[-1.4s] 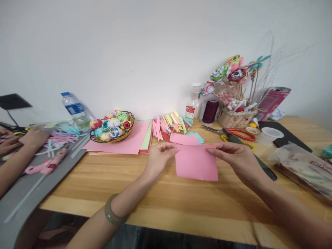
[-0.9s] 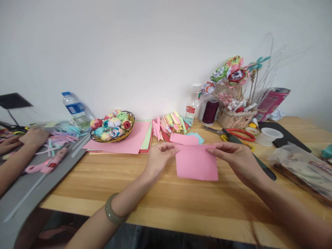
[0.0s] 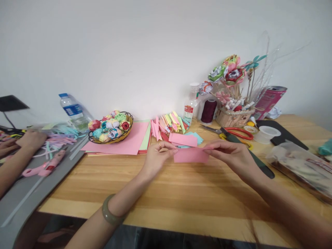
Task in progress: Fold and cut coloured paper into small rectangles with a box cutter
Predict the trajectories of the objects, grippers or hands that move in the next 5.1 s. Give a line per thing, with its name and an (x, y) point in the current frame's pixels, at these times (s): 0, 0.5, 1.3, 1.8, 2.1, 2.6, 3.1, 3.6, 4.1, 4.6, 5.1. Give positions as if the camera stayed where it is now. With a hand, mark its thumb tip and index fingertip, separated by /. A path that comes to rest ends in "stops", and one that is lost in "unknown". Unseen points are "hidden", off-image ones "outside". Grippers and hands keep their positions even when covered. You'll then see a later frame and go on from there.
dark green box cutter: (254, 158) (254, 158) (254, 158) (254, 158) (254, 158) (254, 158) (238, 143) (243, 166) (253, 206) (246, 218) (237, 212)
pink paper sheet: (191, 154) (187, 165) (188, 165) (188, 166) (188, 165) (182, 178) (186, 180) (184, 177) stops
left hand: (179, 150)/(176, 150) (177, 177)/(179, 184) (186, 174)/(190, 165) (185, 177)/(186, 159) (185, 178)/(180, 155) (169, 172)/(178, 164) (188, 174)/(185, 163) (192, 179)/(191, 164) (195, 184)/(200, 174) (197, 194)/(201, 171) (195, 183)/(194, 164)
right hand: (207, 150)/(205, 151) (209, 178)/(200, 180) (202, 175)/(197, 177) (195, 175)/(191, 156) (194, 176)/(192, 156) (217, 195)/(207, 175) (234, 146)/(239, 140) unknown

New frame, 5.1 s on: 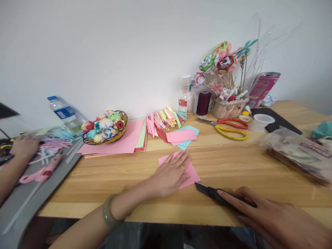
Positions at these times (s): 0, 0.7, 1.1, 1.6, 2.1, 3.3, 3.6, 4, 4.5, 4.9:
dark green box cutter: (228, 201) (227, 204) (225, 203) (224, 200) (219, 191) (202, 163) (222, 163) (225, 146) (243, 156) (243, 156)
right hand: (251, 213)/(218, 193) (241, 215)/(217, 191) (240, 215)/(215, 191) (239, 207)/(213, 188) (225, 195)/(207, 176) (208, 167)/(195, 155) (226, 167)/(213, 152) (224, 152)/(219, 138) (191, 177)/(181, 164) (197, 173)/(184, 161)

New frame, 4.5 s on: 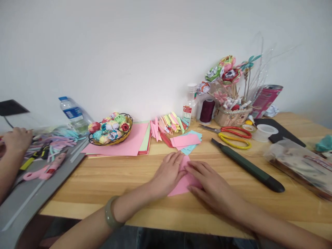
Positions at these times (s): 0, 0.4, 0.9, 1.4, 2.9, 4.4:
pink paper sheet: (183, 177) (181, 182) (187, 189) (188, 178) (199, 190) (198, 197)
pink paper sheet: hidden hidden (194, 176) (206, 157) (160, 148) (160, 148)
left hand: (187, 170)/(185, 155) (178, 168)/(180, 160) (187, 174)/(175, 174) (178, 169)/(175, 168) (182, 191)/(187, 188) (181, 195)/(188, 197)
right hand: (194, 184)/(184, 170) (200, 179)/(187, 167) (201, 170)/(201, 175) (218, 153)/(217, 160) (212, 187)/(219, 186) (215, 193)/(207, 191)

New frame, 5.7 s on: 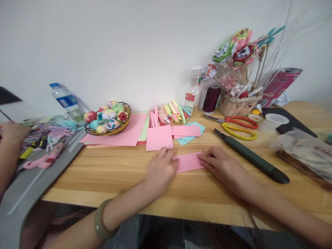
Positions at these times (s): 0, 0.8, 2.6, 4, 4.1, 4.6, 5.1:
dark green box cutter: (253, 158) (253, 158) (238, 175) (240, 189) (240, 189) (239, 191) (237, 194)
pink paper sheet: (189, 162) (196, 162) (202, 158) stops
left hand: (177, 162)/(176, 164) (177, 178)/(190, 173) (196, 161)/(199, 154) (197, 161)/(198, 155) (197, 161)/(197, 155) (196, 161)/(200, 154) (196, 161)/(200, 154)
right hand: (203, 162)/(197, 159) (202, 164)/(199, 158) (266, 191)/(233, 168) (270, 211)/(233, 184) (269, 210)/(233, 184) unknown

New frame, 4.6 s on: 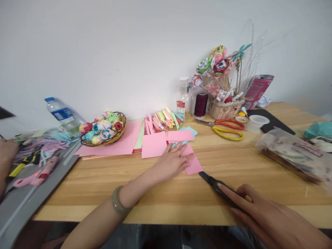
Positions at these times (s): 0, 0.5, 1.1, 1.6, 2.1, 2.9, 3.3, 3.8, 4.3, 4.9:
dark green box cutter: (230, 190) (228, 193) (218, 175) (209, 161) (218, 156) (228, 150) (233, 147) (244, 156) stops
pink paper sheet: (191, 160) (192, 160) (191, 160) (190, 160) (189, 159) (179, 132) stops
pink paper sheet: (154, 145) (154, 145) (154, 145) (154, 145) (154, 145) (154, 145) (155, 145) (189, 173) (191, 180) (191, 181)
left hand: (190, 164)/(194, 157) (190, 165)/(194, 157) (190, 165)/(190, 147) (191, 165)/(190, 148) (186, 164)/(190, 158) (196, 164)/(194, 152) (158, 159)/(162, 156) (195, 195)/(190, 188) (181, 183)/(184, 180) (178, 181)/(182, 183)

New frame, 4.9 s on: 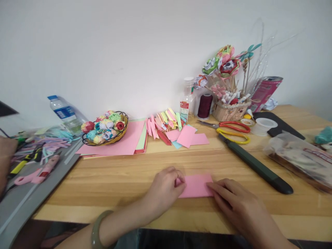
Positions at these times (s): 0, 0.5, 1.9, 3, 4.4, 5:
pink paper sheet: (196, 185) (196, 190) (187, 148) (188, 147) (185, 167) (186, 168)
left hand: (180, 184)/(185, 187) (183, 188)/(181, 183) (180, 149)/(175, 151) (175, 147)/(170, 146) (173, 172)/(174, 176) (179, 171)/(181, 170)
right hand: (218, 191)/(207, 186) (215, 191)/(206, 186) (196, 144)/(194, 143) (198, 141)/(200, 145) (200, 169)/(197, 175) (199, 172)/(195, 172)

